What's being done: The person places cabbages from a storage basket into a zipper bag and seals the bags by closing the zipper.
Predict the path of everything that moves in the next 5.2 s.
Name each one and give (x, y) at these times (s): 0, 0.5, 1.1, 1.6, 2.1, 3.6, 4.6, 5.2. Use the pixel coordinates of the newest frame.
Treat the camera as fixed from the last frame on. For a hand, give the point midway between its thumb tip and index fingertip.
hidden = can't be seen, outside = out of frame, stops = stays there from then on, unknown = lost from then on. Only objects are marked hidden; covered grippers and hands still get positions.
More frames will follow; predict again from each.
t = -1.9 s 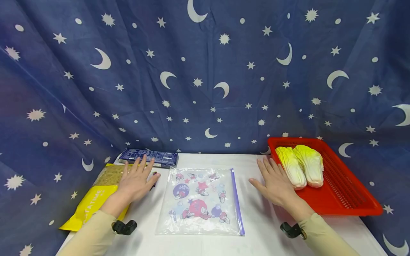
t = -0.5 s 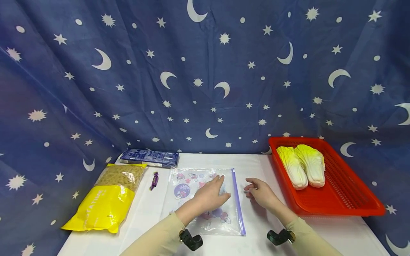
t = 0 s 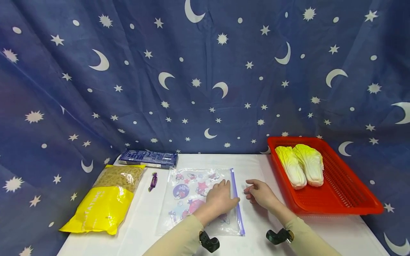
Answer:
clear printed zipper bag with purple zip: (201, 201) (200, 201) (200, 200) (199, 201) (200, 196) (202, 194) stops
left hand: (232, 189) (235, 191) (224, 188) (222, 188) (223, 191) (200, 179) (202, 178) (205, 180)
right hand: (247, 186) (248, 186) (240, 186) (235, 191) (234, 189) (231, 183) (228, 186) (227, 189)

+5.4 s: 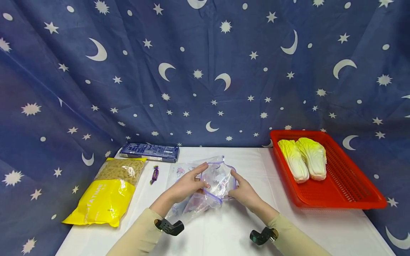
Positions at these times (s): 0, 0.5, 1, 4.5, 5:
larger napa cabbage: (314, 157) (314, 157) (314, 157) (314, 159) (318, 148)
right hand: (230, 183) (231, 179) (252, 163) (318, 162) (323, 153)

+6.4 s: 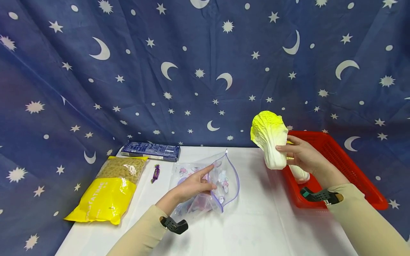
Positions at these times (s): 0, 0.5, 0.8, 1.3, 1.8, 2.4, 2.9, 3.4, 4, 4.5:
larger napa cabbage: (271, 139) (249, 156) (240, 165) (236, 175) (237, 181) (239, 183) (236, 182) (236, 179) (232, 176) (228, 173)
right hand: (276, 141) (255, 156) (246, 165) (242, 174) (240, 182) (242, 183) (236, 183) (234, 176) (232, 171) (232, 167)

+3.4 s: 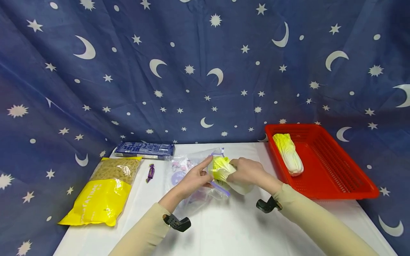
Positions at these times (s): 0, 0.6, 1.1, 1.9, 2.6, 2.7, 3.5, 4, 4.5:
larger napa cabbage: (230, 175) (226, 172) (222, 169) (218, 169) (217, 170) (217, 170) (216, 171) (214, 171) (213, 170)
right hand: (228, 172) (226, 167) (226, 163) (225, 169) (225, 171) (224, 171) (221, 172) (231, 167) (226, 174)

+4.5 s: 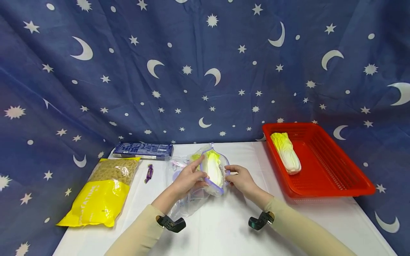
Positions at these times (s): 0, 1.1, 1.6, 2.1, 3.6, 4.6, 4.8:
clear printed zipper bag with purple zip: (197, 180) (204, 173) (205, 161) (208, 152) (208, 154) (199, 153) (201, 154)
larger napa cabbage: (211, 169) (205, 158) (206, 149) (208, 144) (206, 164) (194, 163) (199, 163)
left hand: (205, 165) (191, 147) (191, 134) (192, 125) (193, 125) (184, 118) (183, 119)
right hand: (225, 173) (224, 149) (223, 137) (223, 126) (224, 129) (219, 128) (218, 126)

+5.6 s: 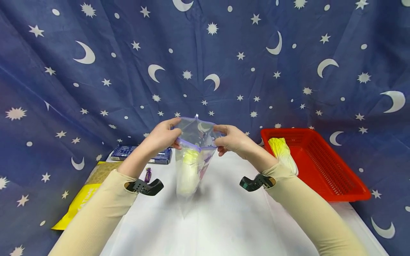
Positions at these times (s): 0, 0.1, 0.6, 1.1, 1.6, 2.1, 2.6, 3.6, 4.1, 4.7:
clear printed zipper bag with purple zip: (192, 163) (189, 162) (187, 169) (194, 174) (196, 177) (200, 177) stops
larger napa cabbage: (188, 172) (182, 172) (176, 178) (179, 183) (180, 183) (183, 179) stops
left hand: (180, 125) (180, 125) (187, 135) (199, 145) (202, 152) (207, 161) stops
right hand: (213, 136) (212, 139) (213, 152) (221, 158) (223, 162) (228, 167) (234, 162) (279, 132) (291, 137) (296, 144)

